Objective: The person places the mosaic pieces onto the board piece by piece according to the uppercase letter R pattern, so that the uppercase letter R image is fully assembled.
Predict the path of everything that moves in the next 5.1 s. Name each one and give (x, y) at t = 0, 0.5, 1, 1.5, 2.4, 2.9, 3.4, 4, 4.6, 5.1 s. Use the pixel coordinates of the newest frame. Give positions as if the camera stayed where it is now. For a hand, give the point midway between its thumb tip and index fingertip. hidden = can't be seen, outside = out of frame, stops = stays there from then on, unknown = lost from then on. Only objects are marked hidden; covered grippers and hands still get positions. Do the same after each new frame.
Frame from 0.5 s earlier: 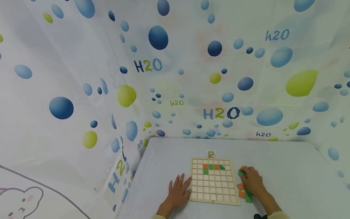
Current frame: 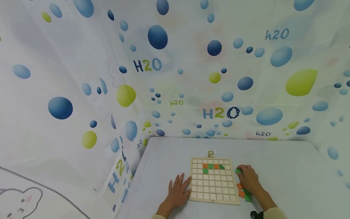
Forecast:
green square tile: (238, 172) (237, 170) (230, 170) (224, 172) stops
right hand: (233, 171) (231, 170) (224, 169) (218, 173) (218, 173) (219, 173) (223, 168) (239, 171) (244, 180) (244, 179)

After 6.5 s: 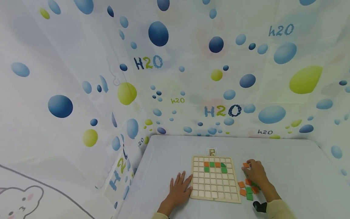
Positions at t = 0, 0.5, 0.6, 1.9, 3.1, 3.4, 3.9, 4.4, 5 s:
orange square tile: (246, 165) (242, 166) (241, 166) (220, 167) (206, 174) stops
right hand: (242, 165) (237, 166) (237, 166) (215, 166) (200, 176) stops

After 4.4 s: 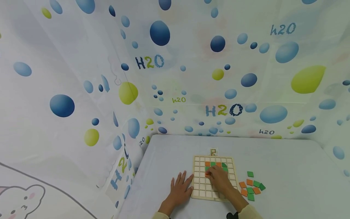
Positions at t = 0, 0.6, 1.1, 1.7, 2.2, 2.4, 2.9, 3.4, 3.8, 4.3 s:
green square tile: (250, 174) (250, 174) (250, 174) (250, 174) (250, 174) (250, 174) (247, 172) (246, 172) (243, 171) (232, 169)
right hand: (202, 176) (203, 176) (203, 176) (222, 170) (246, 178) (247, 179) (244, 173) (242, 172) (239, 171) (226, 168)

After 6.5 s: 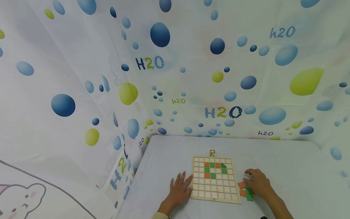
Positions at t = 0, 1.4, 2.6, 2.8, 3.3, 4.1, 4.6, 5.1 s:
orange square tile: hidden (251, 178) (233, 176) (227, 176) (221, 175) stops
right hand: (240, 176) (246, 179) (228, 174) (222, 175) (215, 176) (214, 178) (229, 177) (256, 183)

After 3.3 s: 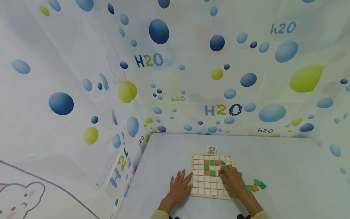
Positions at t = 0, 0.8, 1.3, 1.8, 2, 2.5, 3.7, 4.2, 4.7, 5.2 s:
orange square tile: (243, 190) (243, 190) (243, 190) (243, 190) (243, 190) (243, 190) (243, 183) stops
green square tile: (249, 188) (249, 188) (249, 188) (249, 188) (249, 188) (249, 188) (250, 184) (255, 180) stops
right hand: (215, 174) (214, 175) (229, 175) (256, 180) (258, 180) (257, 180) (241, 184) (247, 181) (250, 190) (250, 187)

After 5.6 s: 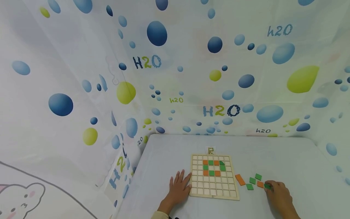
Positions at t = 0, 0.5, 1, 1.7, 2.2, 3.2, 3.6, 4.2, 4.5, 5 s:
green square tile: (258, 176) (258, 176) (254, 173) (251, 171) stops
right hand: (261, 187) (259, 182) (254, 175) (252, 174) (253, 177) (249, 177) (246, 170) (250, 173) (259, 180) (259, 186)

